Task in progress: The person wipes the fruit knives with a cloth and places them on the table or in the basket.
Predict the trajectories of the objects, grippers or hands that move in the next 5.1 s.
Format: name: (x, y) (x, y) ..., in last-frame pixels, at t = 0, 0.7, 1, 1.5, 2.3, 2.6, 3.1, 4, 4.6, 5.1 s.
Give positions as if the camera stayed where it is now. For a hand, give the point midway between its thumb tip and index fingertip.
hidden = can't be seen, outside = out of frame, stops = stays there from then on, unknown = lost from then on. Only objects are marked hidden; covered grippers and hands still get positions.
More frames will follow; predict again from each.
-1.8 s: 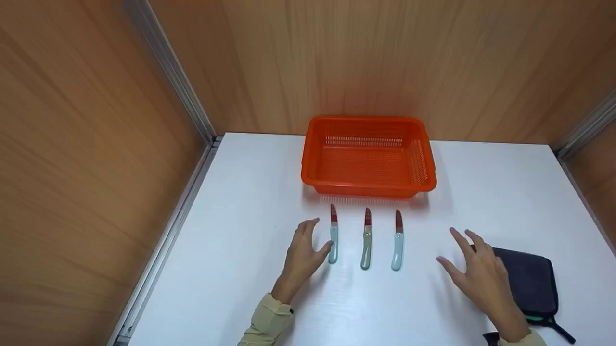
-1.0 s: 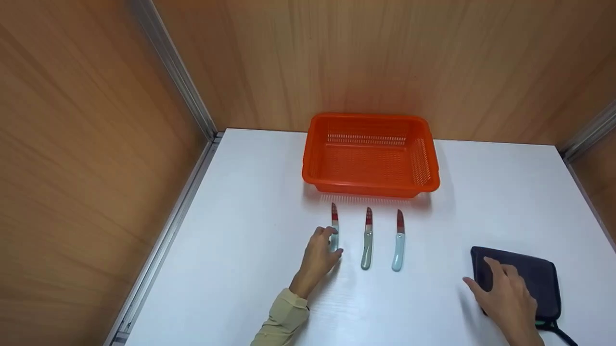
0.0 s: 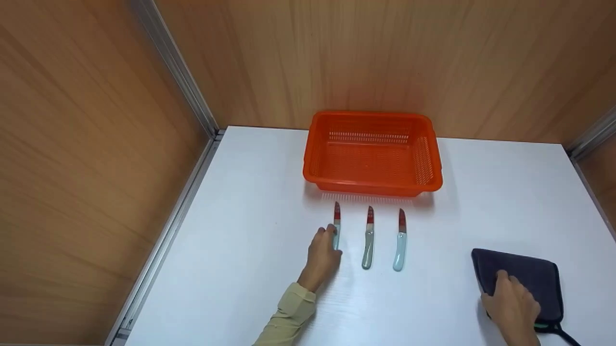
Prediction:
light blue fruit knife: (337, 232) (332, 233) (331, 231) (330, 229) (341, 230) (350, 231) (366, 241) (391, 260) (399, 262) (402, 266)
dark navy cloth: (522, 277) (520, 275) (518, 274) (512, 273) (503, 276) (500, 273) (498, 267) (474, 266) (457, 257) (452, 252)
left hand: (334, 241) (326, 242) (322, 239) (319, 234) (326, 236) (332, 240) (346, 252) (360, 261) (370, 266) (374, 272)
right hand: (491, 287) (496, 285) (498, 285) (503, 281) (516, 274) (515, 269) (515, 264) (484, 260) (442, 269) (432, 267)

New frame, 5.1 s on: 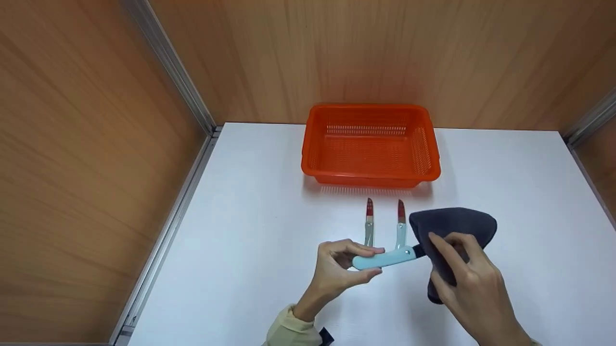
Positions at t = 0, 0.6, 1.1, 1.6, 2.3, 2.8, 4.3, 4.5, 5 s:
light blue fruit knife: (401, 255) (400, 256) (396, 255) (390, 251) (394, 246) stops
dark navy cloth: (450, 238) (451, 240) (447, 242) (442, 257) (453, 255) (445, 241) (459, 252) (448, 254) (437, 243)
left hand: (374, 262) (373, 260) (369, 259) (362, 254) (365, 252) (365, 254) (364, 247) (368, 247) (367, 251)
right hand: (431, 254) (422, 264) (430, 260) (446, 246) (454, 248) (417, 263) (459, 244) (446, 251) (420, 260)

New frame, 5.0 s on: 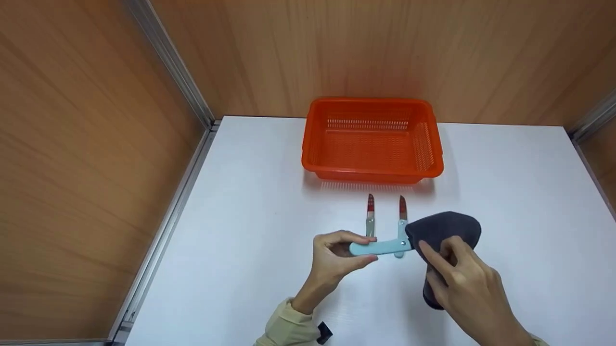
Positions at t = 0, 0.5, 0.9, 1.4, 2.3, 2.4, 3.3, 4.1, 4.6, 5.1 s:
light blue fruit knife: (398, 245) (396, 247) (397, 245) (398, 243) (400, 246) (399, 246) (389, 241) (387, 239) (393, 237) (394, 234)
dark navy cloth: (441, 242) (445, 250) (452, 257) (461, 255) (441, 244) (441, 245) (455, 263) (460, 264) (460, 264) (458, 257)
left hand: (369, 250) (366, 251) (366, 249) (367, 247) (370, 250) (369, 250) (358, 243) (351, 236) (359, 238) (364, 238)
right hand: (423, 259) (439, 255) (452, 247) (463, 246) (425, 260) (426, 260) (452, 252) (461, 252) (463, 251) (465, 245)

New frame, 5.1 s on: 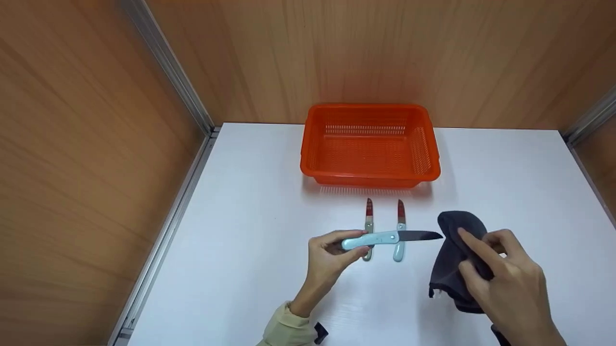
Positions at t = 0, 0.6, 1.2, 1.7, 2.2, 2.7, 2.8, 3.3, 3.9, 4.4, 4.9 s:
dark navy cloth: (454, 259) (435, 244) (439, 258) (453, 265) (445, 262) (440, 243) (438, 243) (437, 259) (451, 262) (448, 260) (434, 244)
left hand: (362, 241) (368, 248) stops
right hand: (461, 246) (414, 260) (430, 258) (453, 252) (443, 252) (419, 260) (420, 260) (431, 257) (452, 250) (449, 249) (416, 255)

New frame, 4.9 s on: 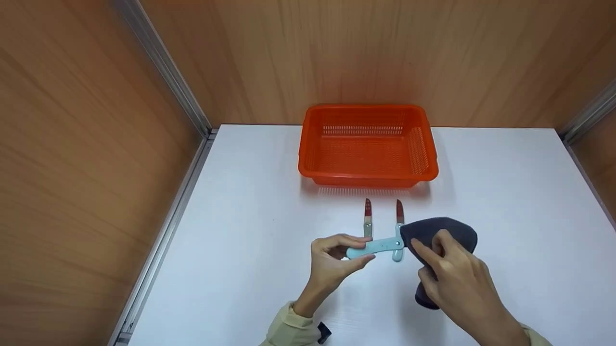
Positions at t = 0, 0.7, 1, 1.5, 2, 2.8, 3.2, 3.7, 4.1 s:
light blue fruit knife: (395, 244) (391, 244) (389, 244) (390, 242) (395, 243) (389, 246) (385, 246) (372, 222) (361, 193)
dark navy cloth: (433, 244) (435, 260) (441, 261) (446, 256) (433, 242) (431, 248) (432, 262) (460, 257) (486, 251)
left hand: (365, 251) (361, 252) (359, 252) (361, 249) (364, 251) (359, 253) (355, 251) (342, 225) (333, 199)
right hand: (415, 256) (431, 253) (438, 249) (447, 244) (418, 251) (420, 255) (430, 254) (461, 241) (493, 233)

